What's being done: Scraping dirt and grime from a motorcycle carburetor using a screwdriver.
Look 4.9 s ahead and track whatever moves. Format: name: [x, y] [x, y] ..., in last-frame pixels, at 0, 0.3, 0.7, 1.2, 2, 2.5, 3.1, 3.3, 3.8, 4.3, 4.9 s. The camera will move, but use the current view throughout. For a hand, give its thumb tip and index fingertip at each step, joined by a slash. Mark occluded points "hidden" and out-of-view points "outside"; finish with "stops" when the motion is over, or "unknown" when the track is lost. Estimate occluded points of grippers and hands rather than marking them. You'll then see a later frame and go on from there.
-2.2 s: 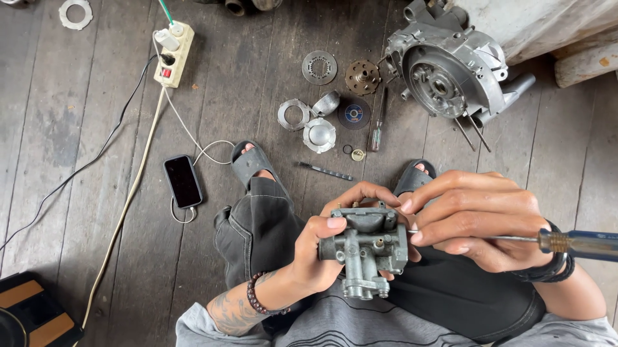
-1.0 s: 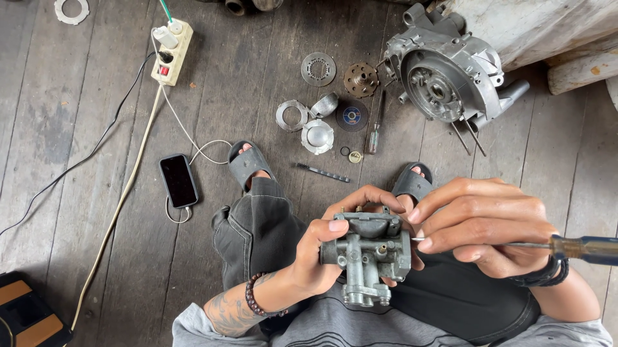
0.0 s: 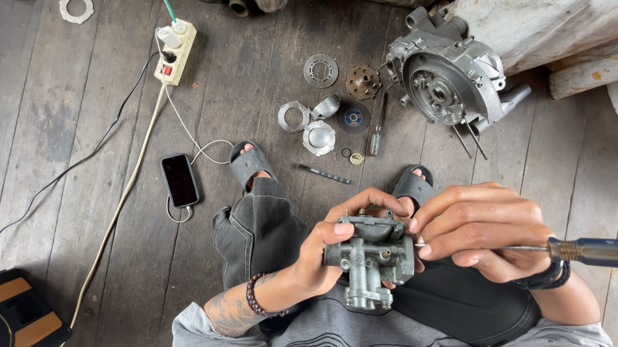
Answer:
gray metal carburetor: [369, 257] [365, 257] [366, 257] [363, 259] [364, 254] [376, 252] [381, 256] [383, 257] [380, 255] [382, 255] [377, 258]
blue-handled screwdriver: [550, 249] [548, 249] [560, 252] [536, 234] [547, 238] [506, 243] [487, 214] [487, 204] [505, 215] [502, 205] [477, 256]
left hand: [350, 231]/[404, 211] [344, 231]/[400, 211] [346, 232]/[399, 211] [343, 232]/[394, 192] [343, 230]/[392, 194] [372, 261]/[384, 191] [381, 271]/[389, 193] [379, 269]/[391, 193] [383, 273]/[387, 191] [383, 274]/[386, 187] [371, 263]/[381, 187]
right hand: [453, 261]/[429, 258] [449, 260]/[425, 256] [457, 262]/[428, 256] [437, 235]/[421, 230] [436, 247]/[445, 236] [406, 239]/[422, 233] [412, 241]/[432, 232] [417, 232]/[430, 231] [424, 231]/[424, 228] [417, 227]/[425, 228] [407, 246]/[402, 226]

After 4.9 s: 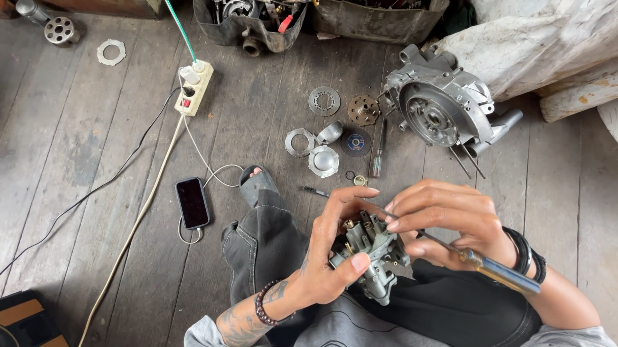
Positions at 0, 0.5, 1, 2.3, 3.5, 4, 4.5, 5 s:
gray metal carburetor: [372, 254] [364, 245] [364, 249] [373, 262] [351, 228] [343, 215] [346, 228] [343, 226]
blue-handled screwdriver: [464, 254] [473, 264] [478, 258] [479, 272] [459, 258] [480, 272] [456, 260] [451, 256]
left hand: [367, 258]/[375, 192] [343, 224]/[375, 192] [345, 225]/[379, 203] [363, 243]/[392, 225] [350, 236]/[358, 188] [351, 234]/[341, 181] [359, 249]/[351, 195] [354, 248]/[347, 196]
right hand: [401, 248]/[395, 229] [419, 250]/[422, 233] [424, 252]/[416, 242] [419, 286]/[424, 263] [418, 259]/[413, 238] [435, 284]/[429, 254] [412, 273]/[408, 252] [410, 264]/[408, 247]

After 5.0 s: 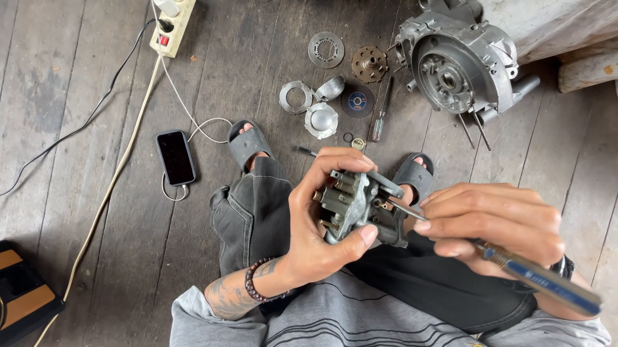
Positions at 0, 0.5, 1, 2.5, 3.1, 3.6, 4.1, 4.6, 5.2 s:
gray metal carburetor: [358, 207] [360, 213] [357, 213] [323, 173] [347, 185] [359, 195] [358, 212] [332, 209] [336, 217]
blue-handled screwdriver: [483, 250] [500, 259] [530, 291] [385, 104] stops
black cleaning brush: [310, 152] [310, 152] [310, 152] [310, 152] [316, 145] [466, 148] [498, 141] [365, 201] [345, 213]
left hand: [369, 233]/[366, 172] [373, 239]/[370, 179] [370, 240]/[369, 179] [314, 197]/[303, 132] [334, 187]/[339, 141] [358, 192]/[357, 144] [361, 200]/[356, 143] [324, 202]/[327, 135] [325, 207]/[336, 142]
right hand: [429, 252]/[427, 232] [449, 272]/[433, 236] [480, 311]/[456, 253] [359, 142]/[358, 140] [369, 107]/[359, 100] [513, 138]/[515, 114] [535, 151]/[527, 143] [423, 189]/[457, 163] [421, 205]/[429, 158]

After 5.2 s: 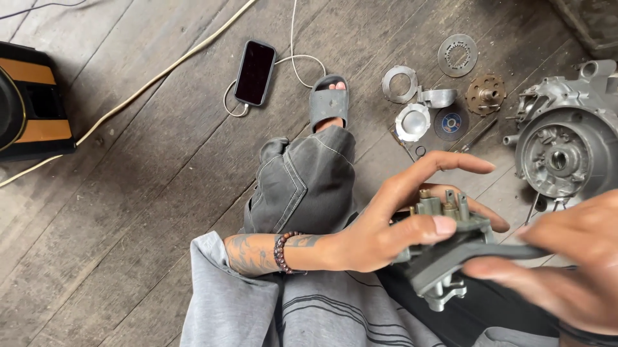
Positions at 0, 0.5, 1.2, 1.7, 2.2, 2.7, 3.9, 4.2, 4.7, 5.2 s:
gray metal carburetor: [442, 241] [437, 241] [449, 250] [456, 257] [451, 250] [444, 240] [457, 228] [470, 235] [592, 207] [616, 233]
black cleaning brush: [480, 251] [512, 237] [474, 267] [489, 270] [539, 235] [572, 244] outside outside hidden hidden
left hand: [443, 228]/[482, 167] [441, 214]/[484, 165] [452, 223]/[501, 192] [461, 228]/[503, 229] [452, 212]/[501, 210] [435, 211]/[494, 194] [455, 188]/[504, 182] [481, 200]/[519, 195] outside outside
right hand: [486, 262]/[530, 225] [494, 252]/[532, 246] [474, 269]/[523, 241] [516, 272]/[540, 263] [556, 244]/[545, 242] [519, 237]/[574, 211] [515, 221]/[551, 228] [524, 240]/[564, 235] outside [615, 264]/outside

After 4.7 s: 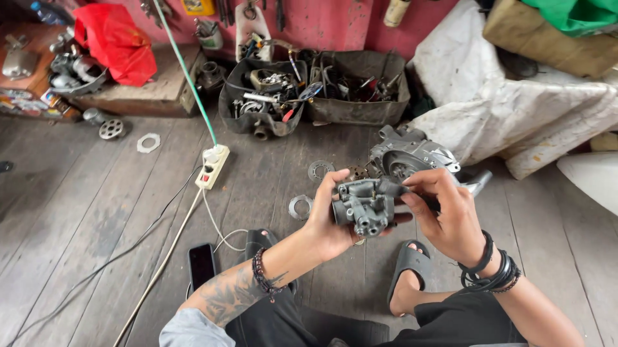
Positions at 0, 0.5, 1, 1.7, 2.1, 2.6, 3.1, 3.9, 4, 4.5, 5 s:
gray metal carburetor: [364, 205] [370, 209] [372, 213] [377, 229] [373, 225] [373, 223] [375, 204] [399, 212] [391, 206] [351, 194] [320, 181]
black cleaning brush: [425, 188] [450, 205] [479, 199] [457, 209] [452, 214] [458, 204] [422, 221] [442, 196] [428, 186] [395, 194] [321, 190]
left hand: [345, 172]/[388, 183] [376, 205]/[370, 166] [375, 221]/[375, 176] [389, 247]/[387, 198] [388, 244]/[379, 193] [369, 231]/[371, 180] [357, 181]/[385, 175] [384, 214]/[399, 200] [377, 214]/[395, 194] [350, 211]/[360, 171] [296, 181]/[332, 171]
right hand: [407, 199]/[407, 184] [406, 221]/[414, 210] [440, 215]/[451, 208] [411, 240]/[443, 227] [419, 245]/[452, 239] [436, 236]/[457, 223] [409, 246]/[422, 230] [409, 216]/[414, 178] [408, 223]/[418, 161] [390, 207]/[403, 204] [366, 207]/[374, 207]

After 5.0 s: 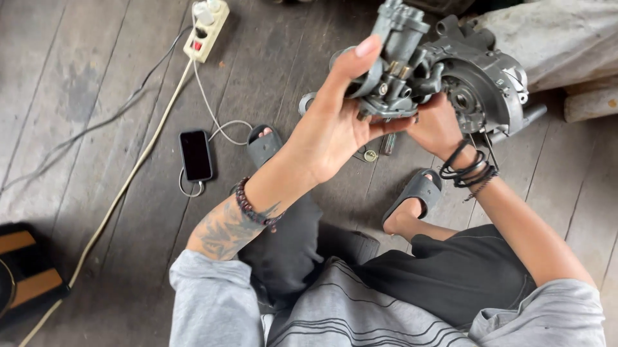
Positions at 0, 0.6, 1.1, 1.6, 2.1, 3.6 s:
gray metal carburetor: [394, 66] [392, 125] [408, 164] [411, 161] [406, 153] [401, 146]
black cleaning brush: [432, 82] [339, 97] [315, 84] stops
silver lobed ring plate: [307, 104] [307, 104] [307, 104] [329, 122] [329, 125] [381, 109]
shiny octagonal ring plate: [346, 130] [346, 130] [346, 130] [346, 130] [346, 130] [356, 144]
left hand: [362, 55]/[410, 54] [387, 129]/[395, 121] [408, 178]/[417, 148] [407, 174]/[419, 145] [403, 167]/[414, 139] [376, 157]/[418, 138]
right hand: [406, 117]/[414, 118] [378, 120]/[376, 106] [362, 109]/[362, 98] [356, 121]/[349, 113] [351, 127]/[349, 121] [362, 158]/[367, 132]

